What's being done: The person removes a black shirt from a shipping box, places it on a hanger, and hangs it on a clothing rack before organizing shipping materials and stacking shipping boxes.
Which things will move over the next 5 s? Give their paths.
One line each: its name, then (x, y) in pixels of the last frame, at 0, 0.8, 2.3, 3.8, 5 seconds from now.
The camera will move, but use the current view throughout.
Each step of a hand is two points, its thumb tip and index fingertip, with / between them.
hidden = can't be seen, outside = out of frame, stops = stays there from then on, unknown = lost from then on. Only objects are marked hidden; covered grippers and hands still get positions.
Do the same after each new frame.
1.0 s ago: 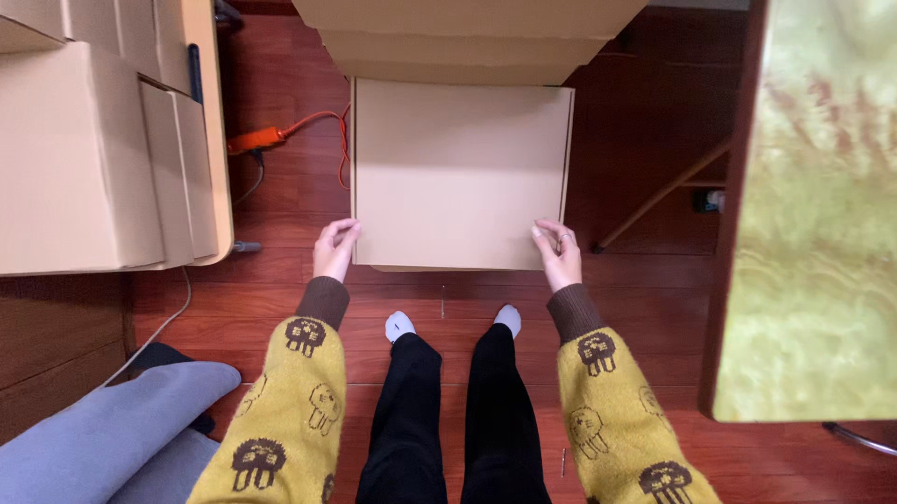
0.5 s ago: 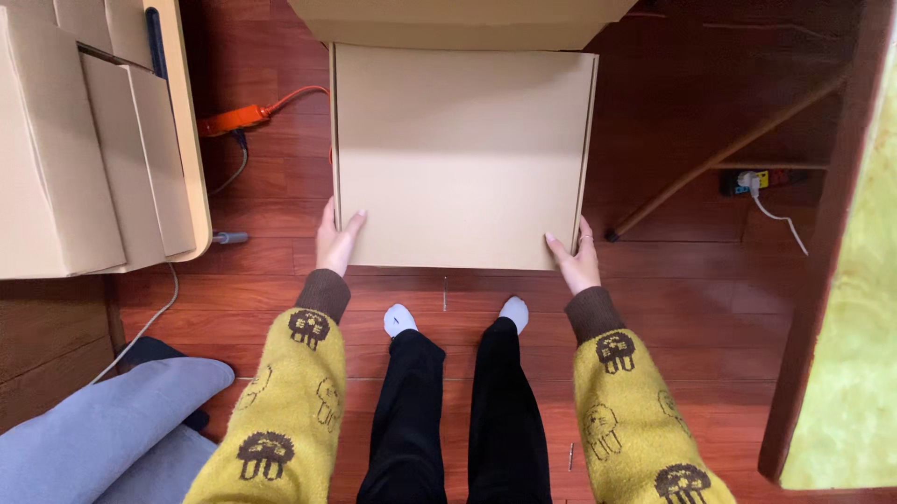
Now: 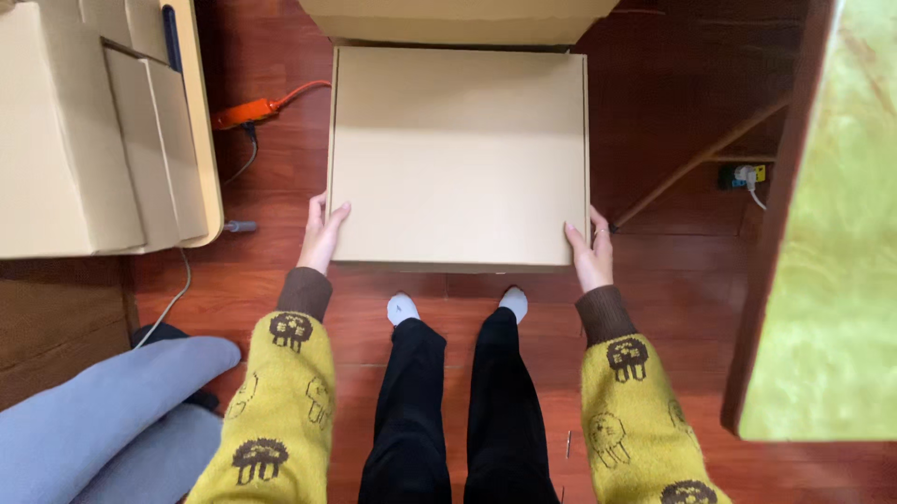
brown cardboard shipping box: (458, 158) (383, 247) outside outside outside
left hand: (347, 201)/(336, 193) (175, 309)/(177, 282) (489, 492)/(455, 392) outside outside
right hand: (568, 222)/(587, 205) (594, 310)/(631, 253) outside outside outside

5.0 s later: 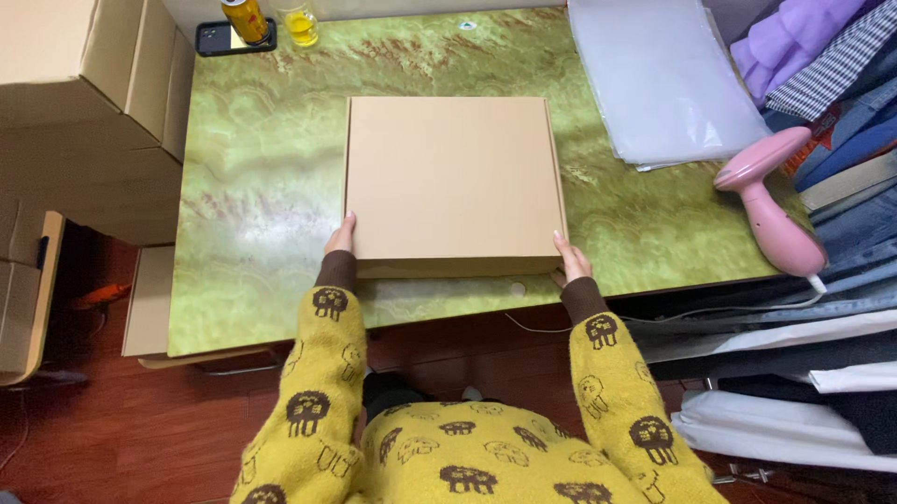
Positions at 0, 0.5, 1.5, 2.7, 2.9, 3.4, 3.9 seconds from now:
brown cardboard shipping box: (451, 182) (471, 190) (493, 189) (520, 130) (512, 96) (493, 85) (521, 59)
left hand: (357, 212)/(350, 228) (362, 256)/(354, 258) (380, 231)/(382, 237) (320, 47)/(342, 69) (326, 17)/(346, 31) (389, 52)/(363, 44) (421, 21)/(408, 25)
right hand: (555, 233)/(565, 245) (586, 256)/(582, 262) (617, 227)/(608, 243) (668, 75)/(688, 41) (649, 33)/(680, 2) (600, 52)/(606, 68) (623, 24)/(632, 39)

